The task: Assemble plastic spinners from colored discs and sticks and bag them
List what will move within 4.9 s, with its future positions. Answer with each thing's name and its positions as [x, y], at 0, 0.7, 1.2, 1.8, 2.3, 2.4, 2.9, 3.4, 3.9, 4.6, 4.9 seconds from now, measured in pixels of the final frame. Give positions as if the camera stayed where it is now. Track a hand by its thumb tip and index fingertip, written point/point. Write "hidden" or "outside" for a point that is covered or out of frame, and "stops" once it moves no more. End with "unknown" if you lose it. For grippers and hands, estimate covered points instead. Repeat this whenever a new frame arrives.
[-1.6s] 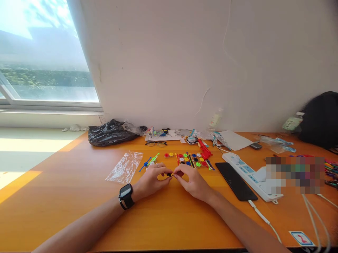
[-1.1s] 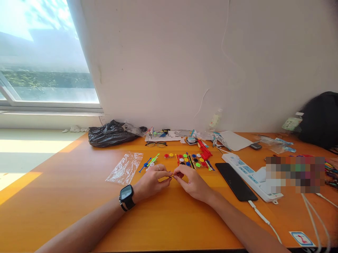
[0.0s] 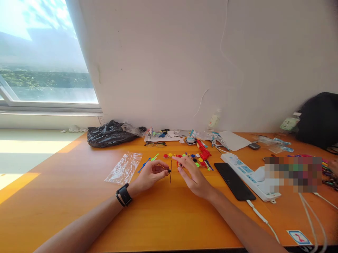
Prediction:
black plastic disc: [169, 171] [166, 164] [154, 148] [150, 151] [158, 166] [156, 166] hidden hidden hidden hidden hidden
black plastic stick: [171, 171] [168, 164] [156, 147] [151, 149] [159, 165] [158, 165] hidden hidden hidden [156, 155] [156, 155]
red plastic stick: [175, 160] [175, 160] [175, 160] [175, 160] [175, 160] [175, 160] [175, 160] [175, 160] [171, 163] [169, 171] [171, 175]
left hand: [170, 171]/[171, 173] [167, 165]/[166, 163] [150, 148]/[152, 147] [153, 149]/[153, 151] [162, 168]/[161, 166] [161, 168]/[161, 166] [160, 165]/[160, 162] [159, 165]/[163, 162] [166, 172]/[168, 157] [168, 175]/[171, 165] [168, 175]/[171, 162]
right hand: [179, 169]/[173, 159] [185, 161]/[181, 179] [185, 160]/[181, 178] [185, 160]/[181, 179] [183, 162]/[180, 178] [179, 166]/[179, 175] [177, 174]/[174, 167] [175, 180]/[171, 174] [174, 182]/[169, 178] [174, 180]/[174, 181] [179, 175]/[177, 179]

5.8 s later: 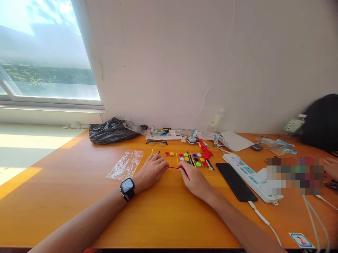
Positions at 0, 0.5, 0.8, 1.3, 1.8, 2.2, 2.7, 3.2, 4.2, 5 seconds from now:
red plastic stick: [174, 167] [173, 156] [169, 155] [166, 168] [175, 155] [170, 167] [171, 171] [171, 171] [169, 164] [170, 166]
red plastic disc: [167, 153] [167, 153] [166, 153] [162, 159] [158, 166] [166, 169] [167, 168] [168, 171] [167, 162] [168, 164]
left hand: [167, 166]/[167, 170] [161, 163]/[164, 160] [162, 165]/[164, 164] [162, 167]/[162, 164] [160, 166]/[158, 166] [172, 174]/[169, 170] [171, 171]/[170, 170] [171, 172]/[170, 173] [169, 163]/[168, 162] [171, 166]/[170, 164]
right hand: [182, 169]/[178, 171] [180, 161]/[175, 161] [174, 160]/[168, 160] [177, 174]/[174, 177] [185, 161]/[180, 159] [176, 167]/[175, 170] [175, 171]/[174, 174] [175, 171]/[174, 174] [180, 172]/[185, 183] [172, 180]/[169, 163]

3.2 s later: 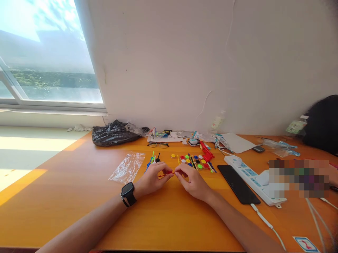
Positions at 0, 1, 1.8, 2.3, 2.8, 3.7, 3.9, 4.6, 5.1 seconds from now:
red plastic stick: [172, 173] [170, 166] [171, 168] [171, 169] [170, 171] [169, 170] [168, 170] [168, 160] [148, 177]
red plastic disc: [169, 173] [168, 164] [170, 166] [169, 169] [169, 170] [168, 170] [167, 169] [166, 161] hidden
left hand: [173, 174]/[172, 175] [170, 165]/[169, 164] [172, 168]/[171, 166] [172, 169]/[171, 170] [172, 169]/[171, 169] [171, 168]/[169, 172] [170, 167]/[169, 170] [157, 151]/[164, 158] [161, 153]/[159, 161]
right hand: [177, 173]/[176, 176] [181, 174]/[186, 185] [174, 182]/[171, 165] [181, 173]/[174, 163] [179, 172]/[183, 181] [174, 182]/[175, 175] [175, 179]/[190, 187] [176, 176]/[189, 185] [176, 176]/[189, 184]

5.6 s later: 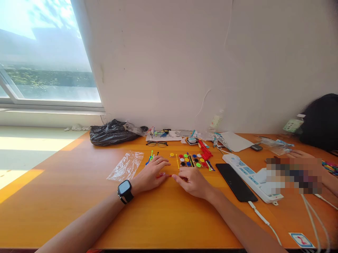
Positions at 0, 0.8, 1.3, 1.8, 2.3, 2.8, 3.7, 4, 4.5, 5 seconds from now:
black plastic stick: [158, 154] [158, 154] [158, 154] [158, 154] [161, 158] [164, 161] [165, 160] [164, 158] [162, 155] [162, 155]
red plastic stick: [165, 176] [163, 171] [158, 174] [165, 168] [161, 166] [164, 168] hidden hidden hidden hidden
yellow plastic stick: [177, 161] [177, 161] [177, 161] [177, 161] [177, 161] [177, 161] [172, 167] [170, 168] [171, 168] [174, 166]
left hand: [167, 175]/[171, 168] [163, 166]/[162, 167] [156, 171]/[160, 168] [161, 165]/[160, 168] [161, 163]/[160, 165] [162, 164]/[160, 166] [160, 166]/[164, 164] [162, 168]/[165, 165] [160, 164]/[165, 160] [160, 163]/[163, 163]
right hand: [174, 176]/[186, 184] [174, 176]/[186, 184] [174, 176]/[186, 185] [173, 176]/[186, 185] [173, 176]/[186, 185] [175, 174]/[175, 174] [175, 178]/[173, 178] [175, 180]/[173, 177] [174, 181]/[170, 175] [177, 174]/[171, 170]

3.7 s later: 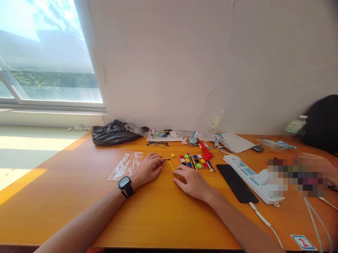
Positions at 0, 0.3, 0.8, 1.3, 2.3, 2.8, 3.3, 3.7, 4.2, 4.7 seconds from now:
yellow plastic stick: [173, 167] [171, 168] [171, 168] [175, 166] [176, 158] [175, 157] [175, 157] [175, 159] [173, 170] [173, 173]
yellow plastic disc: [173, 155] [173, 155] [173, 155] [173, 155] [173, 155] [172, 155] [172, 155] [172, 157] [169, 166] [166, 170]
left hand: [161, 166]/[164, 164] [162, 168]/[166, 165] [161, 165]/[166, 161] [160, 163]/[164, 163] [161, 163]/[164, 163] [161, 163]/[164, 163] [161, 163]/[164, 163] [161, 163]/[164, 163] [160, 164]/[163, 162] [166, 172]/[169, 170]
right hand: [175, 179]/[174, 178] [175, 180]/[173, 177] [174, 182]/[171, 175] [177, 174]/[172, 170] [180, 164]/[172, 162] [178, 167]/[172, 162] [177, 170]/[173, 163] [177, 171]/[174, 169] [179, 178]/[174, 182] [180, 176]/[175, 180]

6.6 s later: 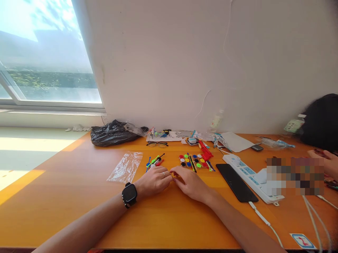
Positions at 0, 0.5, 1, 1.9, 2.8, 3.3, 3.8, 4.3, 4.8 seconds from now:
yellow plastic stick: [172, 174] [173, 173] [173, 172] [173, 170] [174, 173] [168, 171] [170, 173] [166, 170] [165, 172]
yellow plastic disc: hidden hidden hidden [172, 170] [172, 172] [168, 170] [167, 170] stops
green plastic spinner: [155, 160] [155, 160] [155, 160] [155, 160] [155, 160] [155, 160] [155, 160] [157, 163] [159, 166]
left hand: [171, 179]/[168, 185] [170, 178]/[168, 184] [168, 175]/[176, 175] [169, 173]/[173, 172] [169, 173]/[173, 176] [169, 172]/[164, 177] [172, 185]/[174, 169] [169, 174]/[167, 172] [166, 172]/[170, 167]
right hand: [175, 178]/[170, 176] [175, 177]/[170, 175] [175, 173]/[170, 170] [184, 160]/[175, 166] [180, 163]/[174, 174] [177, 166]/[173, 175] [173, 172]/[174, 177] [171, 176]/[169, 179] [173, 174]/[169, 176]

